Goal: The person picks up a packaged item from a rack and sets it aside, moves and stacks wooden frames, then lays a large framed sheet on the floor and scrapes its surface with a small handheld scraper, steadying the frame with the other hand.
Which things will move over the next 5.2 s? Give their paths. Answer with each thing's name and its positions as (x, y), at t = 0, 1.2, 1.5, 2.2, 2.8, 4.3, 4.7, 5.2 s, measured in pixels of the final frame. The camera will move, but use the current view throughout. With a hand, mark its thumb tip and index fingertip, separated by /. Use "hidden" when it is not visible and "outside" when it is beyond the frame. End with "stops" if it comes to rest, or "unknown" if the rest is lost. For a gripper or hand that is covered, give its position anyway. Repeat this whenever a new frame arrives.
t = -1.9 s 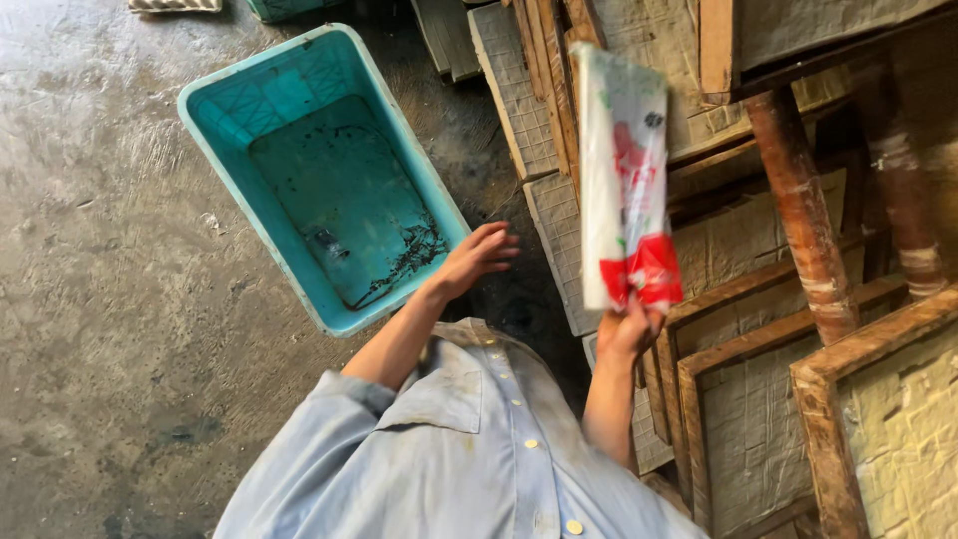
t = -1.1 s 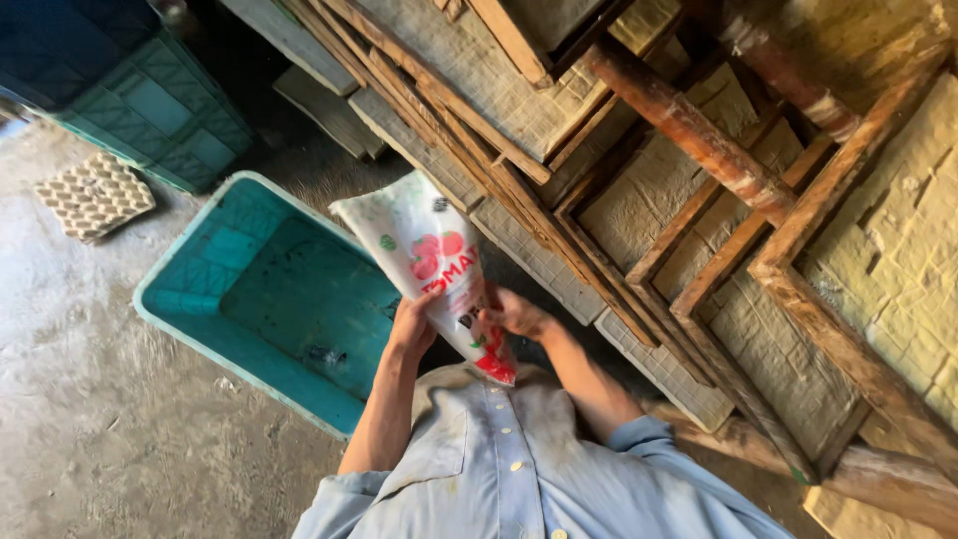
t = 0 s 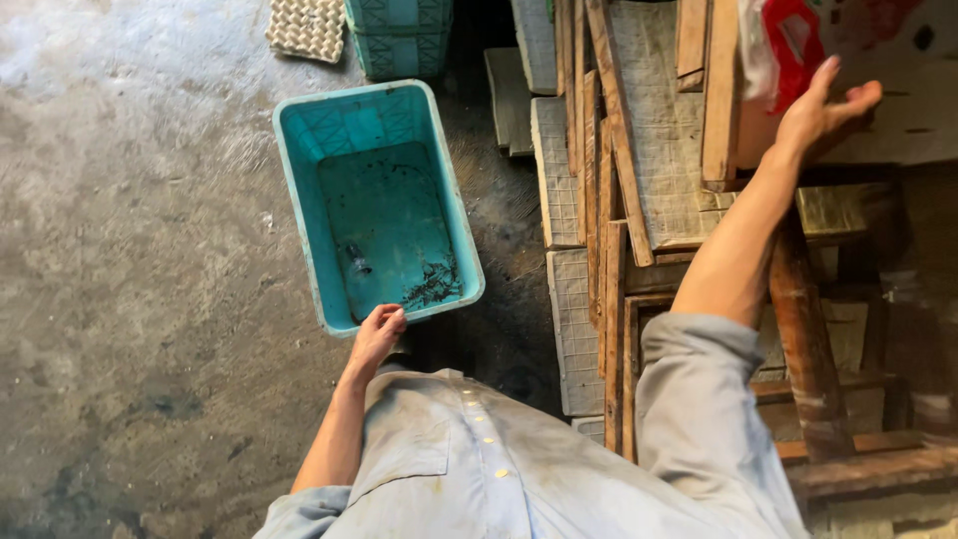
red and white plastic packet: (793, 37) hidden hidden hidden hidden hidden outside outside
teal plastic crate: (379, 207) (372, 204) (382, 202) (358, 140) (385, 197) (390, 286) stops
dark wooden frame with pale sheet: hidden hidden hidden hidden hidden (584, 159) (605, 171) (631, 143)
left hand: (401, 314)/(403, 310) (105, 278)/(113, 281) (168, 227)/(176, 233) (86, 115)/(94, 133) outside (574, 71)/(567, 91) (597, 54)/(596, 74) (612, 20)/(612, 43)
right hand: (841, 41)/(893, 54) (345, 324)/(365, 314) (343, 272)/(355, 270) (308, 102)/(335, 109) (354, 109)/(367, 117) (622, 246)/(621, 257) (622, 250)/(613, 253) (634, 239)/(638, 244)

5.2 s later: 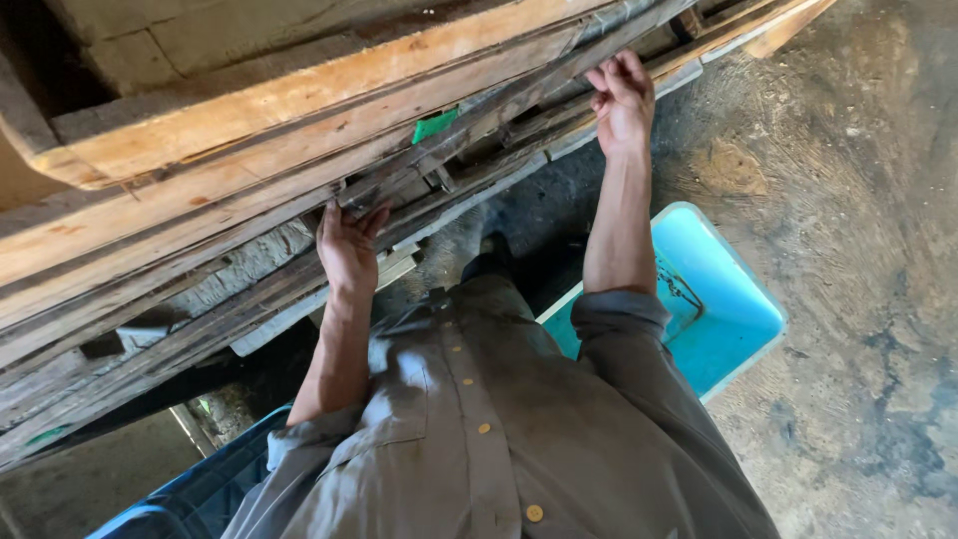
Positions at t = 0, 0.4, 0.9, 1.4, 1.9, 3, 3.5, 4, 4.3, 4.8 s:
dark wooden frame with pale sheet: (501, 108) (518, 89) (527, 85) (513, 94) (510, 101) (490, 95) stops
dark wooden frame with pale sheet: (187, 311) (187, 311) (187, 311) (187, 311) (187, 311) (187, 311) (149, 331) (151, 322) (137, 307) (152, 298)
left hand: (331, 204)/(353, 192) (339, 200)/(349, 186) (345, 191)/(349, 175) (352, 179)/(368, 163) (363, 179)/(380, 160) (356, 281)/(369, 266) (161, 328)/(190, 316) (194, 290)/(201, 290) (174, 298)/(164, 287) (211, 292)/(164, 283)
right hand: (608, 55)/(614, 48) (585, 66)/(606, 55) (592, 70)/(597, 53) (598, 62)/(592, 48) (514, 136)/(548, 99) (400, 237)/(401, 229) (350, 220)/(348, 222) (328, 206)/(326, 215) (326, 188)/(313, 190) (342, 209)/(347, 216)

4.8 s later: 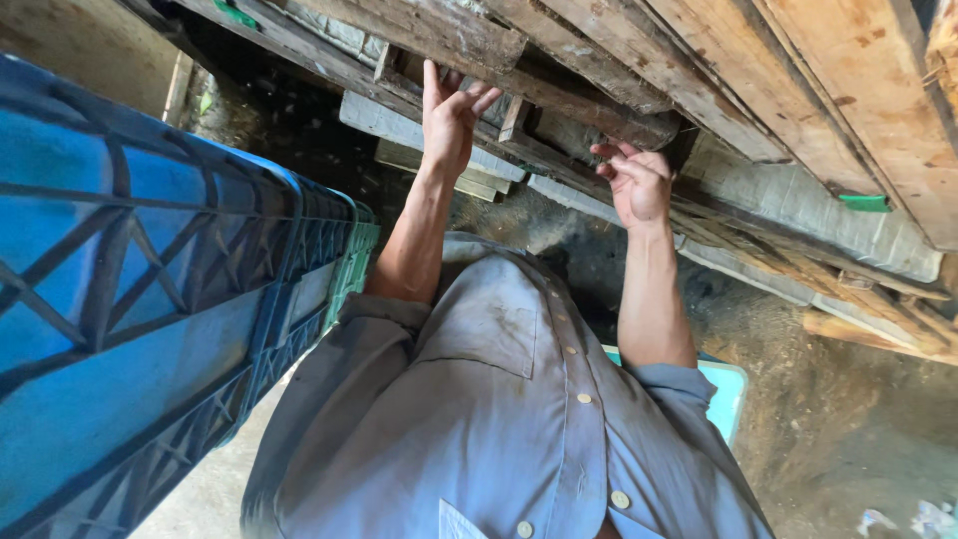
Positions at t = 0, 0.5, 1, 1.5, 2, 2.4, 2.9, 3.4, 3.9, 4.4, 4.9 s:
dark wooden frame with pale sheet: (472, 57) (469, 58) (491, 62) (503, 65) (492, 83) (487, 87) (426, 79) (399, 78) (399, 67) (399, 81) (426, 97)
left hand: (469, 91)/(439, 39) (485, 106)/(453, 49) (498, 100)/(467, 46) (506, 102)/(476, 49) (485, 122)/(462, 74) (478, 111)/(466, 88) (466, 96)/(466, 101) (463, 105)/(460, 108) (462, 96)/(455, 97) (456, 101)/(451, 98) (432, 98)/(435, 98)
right hand: (621, 157)/(621, 166) (619, 156)/(612, 135) (626, 154)/(623, 124) (638, 147)/(633, 131) (614, 163)/(607, 146) (607, 166)/(590, 154) (591, 174)/(578, 162) (592, 170)/(575, 159) (590, 159)/(569, 150) (587, 165)/(568, 158) (583, 172)/(568, 167)

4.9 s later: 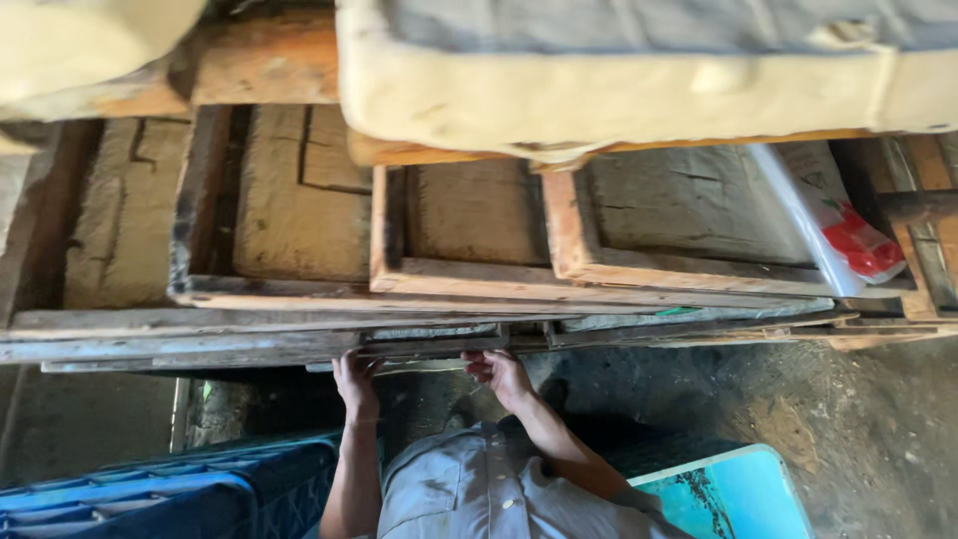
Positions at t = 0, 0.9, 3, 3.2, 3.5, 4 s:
red and white plastic packet: (831, 217) (831, 217) (794, 201) (804, 201) (823, 253) (859, 217)
right hand: (485, 346)/(473, 346) (868, 398)/(848, 343) (808, 294)/(831, 252) (822, 292)/(838, 252) (842, 284)/(851, 247) (907, 282)/(915, 258)

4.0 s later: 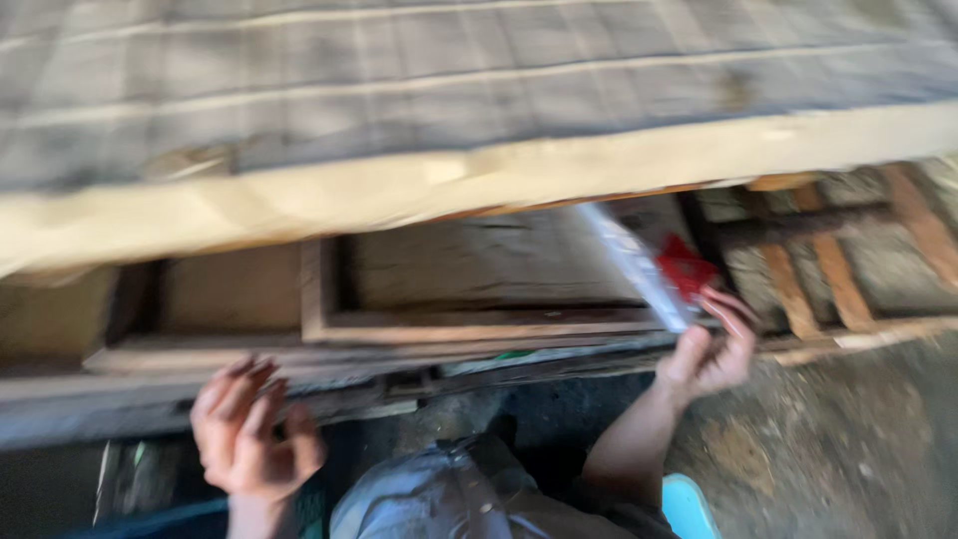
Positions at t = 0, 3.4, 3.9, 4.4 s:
left hand: (292, 397)/(282, 377) (87, 377)/(29, 369) (90, 362)/(66, 359) outside

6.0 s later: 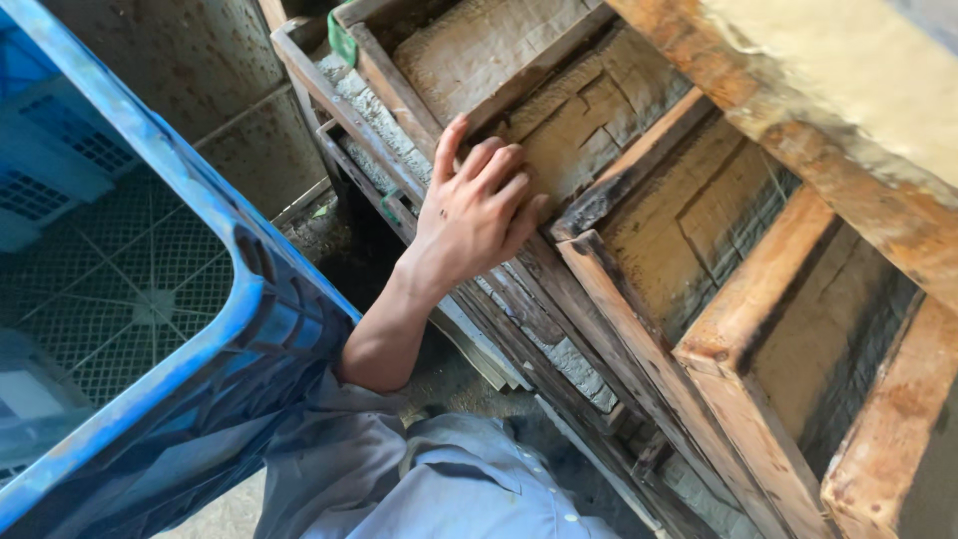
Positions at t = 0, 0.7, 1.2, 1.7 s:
left hand: (532, 197)/(527, 168) (443, 81)/(458, 61) (410, 90)/(427, 64) (718, 432)/(748, 374)

